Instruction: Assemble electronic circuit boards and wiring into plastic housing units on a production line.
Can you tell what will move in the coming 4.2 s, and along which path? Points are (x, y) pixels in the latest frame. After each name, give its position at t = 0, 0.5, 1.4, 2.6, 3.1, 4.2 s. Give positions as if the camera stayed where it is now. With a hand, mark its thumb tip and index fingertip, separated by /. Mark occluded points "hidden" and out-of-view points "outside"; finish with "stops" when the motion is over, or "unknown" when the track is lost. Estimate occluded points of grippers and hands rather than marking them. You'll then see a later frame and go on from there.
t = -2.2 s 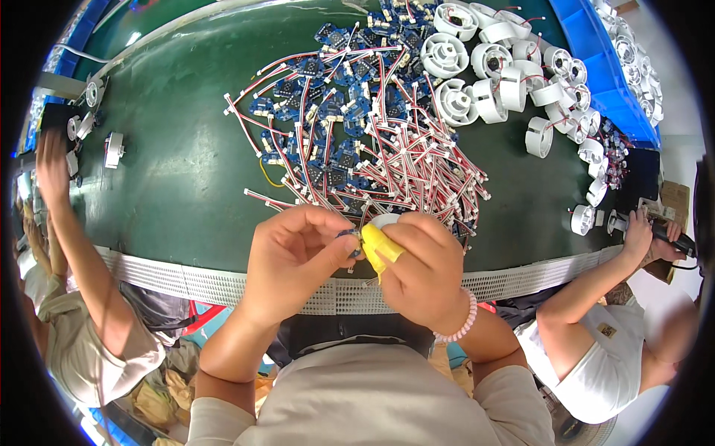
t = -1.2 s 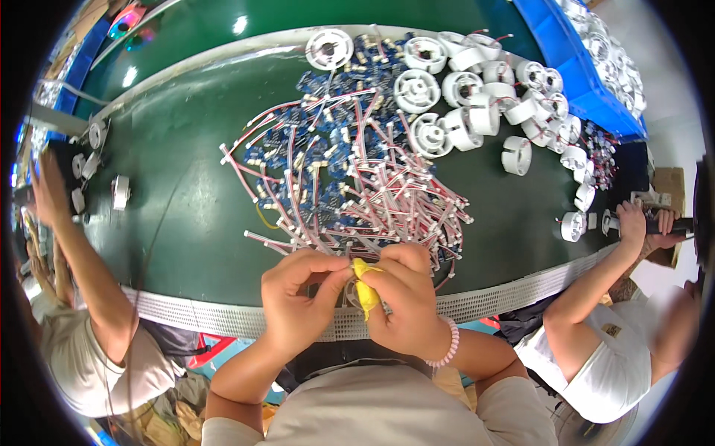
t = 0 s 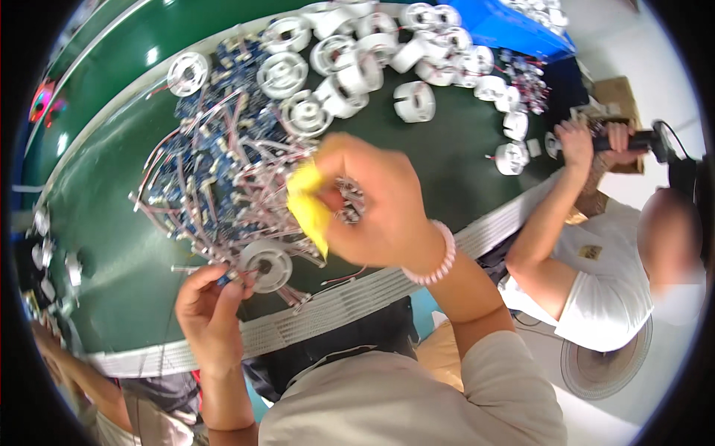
white round plastic housing: (265, 265) (282, 264) (271, 266) (81, 203) stops
white round plastic housing: (360, 71) (360, 71) (360, 71) (384, 73) (295, 272) (127, 232)
small blue circuit board: (227, 278) (257, 260) (266, 282) (100, 214) hidden hidden
small blue circuit board: hidden hidden hidden hidden (191, 186) (82, 256)
red and white connector wire: (344, 201) (300, 253) (311, 270) (79, 203) hidden hidden
left hand: (238, 284)/(224, 263) (266, 272)/(253, 249) (275, 291)/(265, 274) (210, 176)/(206, 159) (211, 206)/(210, 191) (90, 252)/(84, 240)
right hand: (306, 208)/(304, 193) (298, 265)/(287, 254) (295, 275)/(293, 263) (395, 48)/(396, 28) (289, 257)/(279, 241) (358, 68)/(366, 58)

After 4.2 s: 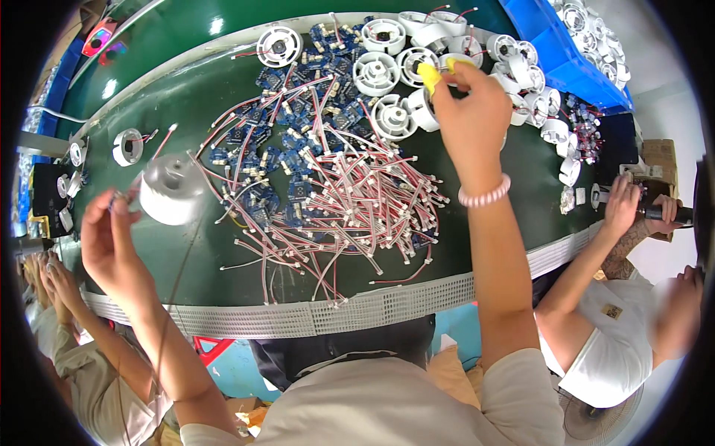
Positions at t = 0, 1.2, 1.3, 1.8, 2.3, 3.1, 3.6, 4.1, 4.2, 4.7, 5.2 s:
white round plastic housing: (173, 190) (104, 206) (104, 206) (104, 206) (104, 206) hidden hidden hidden hidden hidden hidden
white round plastic housing: (423, 109) (365, 246) (369, 250) (348, 270) (334, 240) (325, 239) (323, 239) (319, 248) (319, 249) (314, 254) (314, 264)
small blue circuit board: (117, 202) (107, 181) (107, 181) (107, 181) (107, 181) hidden hidden hidden hidden hidden hidden
small blue circuit board: hidden (275, 196) (275, 229) (303, 257) (291, 235) (278, 220) (276, 226) (283, 225) (283, 227) (287, 229) (287, 244)
red and white connector wire: hidden hidden hidden hidden hidden (353, 136) (347, 176) (341, 216) (344, 218) (348, 226) (354, 236)
left hand: (125, 200)/(121, 186) (286, 204)/(275, 191) (291, 232)/(284, 214) (313, 261)/(312, 247) (305, 244)/(302, 231) (291, 226)/(288, 210) (293, 231)/(289, 213) (300, 236)/(295, 213) (301, 236)/(296, 214) (306, 239)/(302, 218) (309, 253)/(308, 236)
right hand: (438, 84)/(446, 76) (362, 248)/(365, 231) (350, 252)/(345, 234) (336, 266)/(333, 254) (359, 193)/(356, 179) (374, 159)/(369, 142) (394, 180)/(384, 156) (332, 226)/(323, 209) (329, 233)/(323, 218) (336, 238)/(328, 224) (339, 248)/(331, 239)

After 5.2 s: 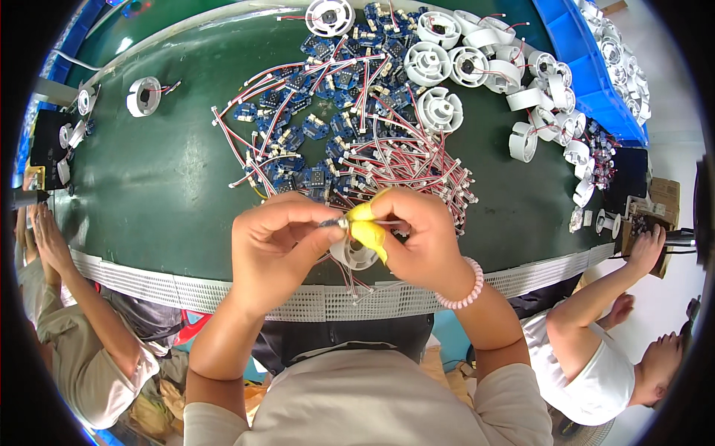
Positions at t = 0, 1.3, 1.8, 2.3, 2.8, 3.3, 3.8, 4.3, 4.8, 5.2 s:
white round plastic housing: (354, 248) (103, 137) (103, 137) (103, 137) (103, 137) hidden hidden hidden hidden hidden
white round plastic housing: (468, 67) (464, 67) (382, 227) (369, 245) (373, 217) (368, 217) (357, 221) (365, 284) (153, 151) (135, 147)
white round plastic housing: (503, 77) (503, 77) (503, 77) (503, 77) (503, 77) (503, 77) (503, 77) (503, 77) (503, 77) (476, 102)
small blue circuit board: (332, 223) (117, 101) (117, 101) (117, 101) (117, 101) hidden hidden hidden hidden hidden
small blue circuit board: hidden (304, 134) (329, 204) (332, 221) (331, 201) (347, 177) (340, 189) (334, 231) (135, 136) (114, 136)
red and white connector wire: hidden hidden hidden hidden (396, 148) (391, 189) (391, 201) (396, 220) (164, 111) (135, 119)
left hand: (335, 235)/(339, 217) (307, 143)/(308, 131) (321, 216)/(329, 197) (323, 232)/(331, 216) (322, 213)/(332, 196) (336, 193)/(344, 168) (337, 205)/(339, 181) (333, 249)/(336, 226) (137, 145)/(129, 131) (331, 145)/(329, 121)
right hand: (366, 233)/(361, 223) (487, 69)/(493, 59) (358, 222)/(351, 203) (348, 242)/(345, 223) (408, 161)/(404, 146) (381, 199)/(375, 179) (372, 208)/(369, 194) (358, 243)/(357, 220) (511, 114)/(514, 101) (521, 119)/(527, 102)

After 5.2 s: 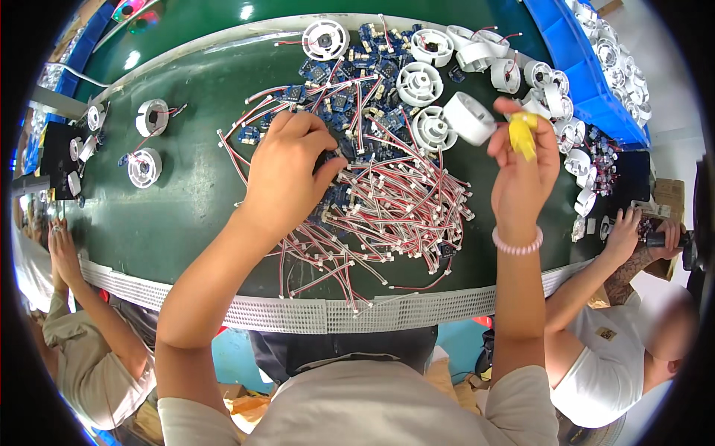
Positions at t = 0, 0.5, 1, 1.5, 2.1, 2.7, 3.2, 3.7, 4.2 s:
white round plastic housing: (469, 118) (379, 252) (375, 271) (360, 241) (363, 240) (345, 251) (346, 253) (340, 264) hidden
small blue circuit board: (326, 159) (330, 231) (329, 221) (328, 212) (336, 215) (328, 211) (332, 216) (334, 245) (157, 183)
red and white connector wire: hidden hidden hidden (383, 126) (381, 125) (373, 222) (376, 232) (390, 245) hidden
left hand: (332, 164)/(330, 141) (325, 239)/(332, 221) (334, 238)/(342, 228) (329, 218)/(334, 202) (331, 221)/(339, 205) (329, 221)/(327, 197) (332, 228)/(333, 207) (337, 258)/(343, 239) (163, 185)/(158, 175)
right hand: (515, 132)/(520, 115) (356, 247)/(354, 235) (359, 264)/(354, 245) (379, 175)/(393, 172) (381, 177)/(384, 167) (360, 229)/(357, 216) (366, 233)/(360, 217) (361, 253)/(358, 246) (486, 157)/(500, 141)

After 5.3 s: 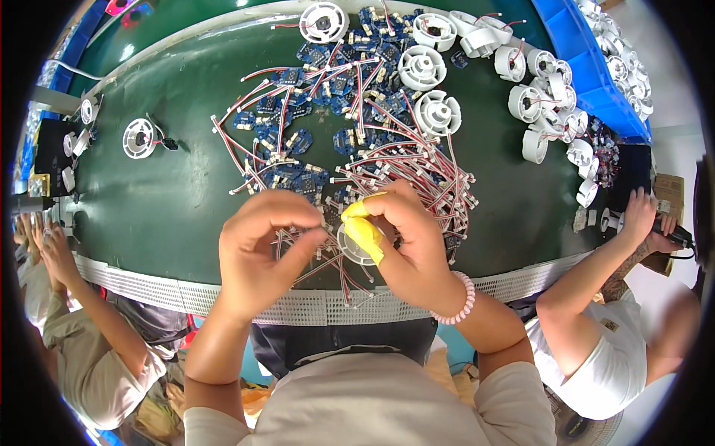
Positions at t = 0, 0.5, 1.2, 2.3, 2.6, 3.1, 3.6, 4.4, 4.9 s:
white round plastic housing: (362, 240) (371, 247) (366, 270) (344, 243) (341, 241) (335, 264) (257, 206) (139, 173) (139, 173)
white round plastic housing: (437, 114) (437, 114) (437, 114) (437, 114) (437, 114) (437, 114) (437, 114) (413, 172) (405, 172)
small blue circuit board: (322, 226) (333, 233) (341, 232) (323, 203) (321, 208) (327, 241) (175, 218) (125, 186) (125, 186)
small blue circuit board: hidden hidden hidden hidden hidden hidden hidden (285, 160) (323, 186)
red and white connector wire: hidden hidden hidden (377, 214) (379, 215) (390, 238) (231, 161) (125, 157) (125, 157)
left hand: (323, 241)/(320, 225) (327, 241)/(333, 223) (334, 239)/(338, 224) (324, 218)/(322, 190) (324, 220)/(320, 198) (330, 251)/(336, 232) (191, 223)/(175, 209) (297, 161)/(296, 145) (306, 195)/(316, 187)
right hand: (362, 234)/(355, 213) (362, 246)/(352, 228) (364, 262)/(351, 237) (361, 217)/(351, 203) (359, 218)/(355, 209) (361, 244)/(356, 238) (431, 117)/(457, 76) (426, 211)/(435, 179) (408, 181)/(412, 168)

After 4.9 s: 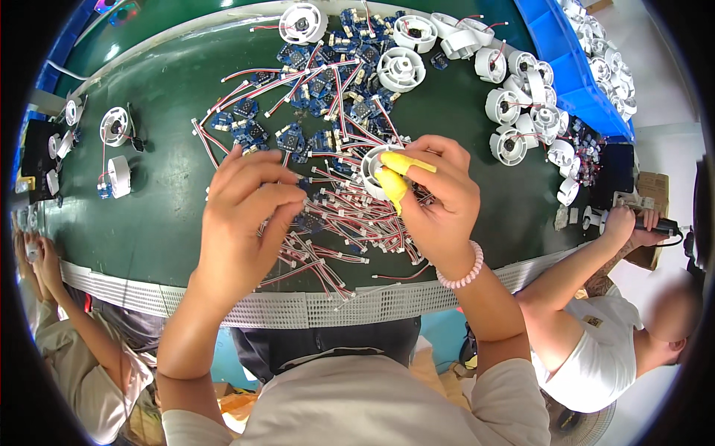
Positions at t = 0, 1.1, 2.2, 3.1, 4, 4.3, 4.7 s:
white round plastic housing: (385, 172) (358, 223) (350, 255) (333, 243) (326, 262) (340, 264) (165, 185)
small blue circuit board: (303, 186) (318, 233) hidden (320, 216) (320, 256) (331, 290) (121, 197)
red and white connector wire: hidden hidden hidden (372, 231) (371, 263) (386, 284) (153, 161)
left hand: (286, 196)/(296, 187) (321, 242)/(325, 226) (327, 229)/(332, 214) (318, 232)/(321, 203) (319, 265)/(326, 248) (326, 295)/(332, 281) (131, 197)/(121, 190)
right hand: (388, 181)/(392, 168) (350, 248)/(347, 231) (369, 217)/(367, 198) (355, 231)/(346, 218) (350, 262)/(344, 258) (347, 290)/(358, 279) (526, 142)/(530, 135)

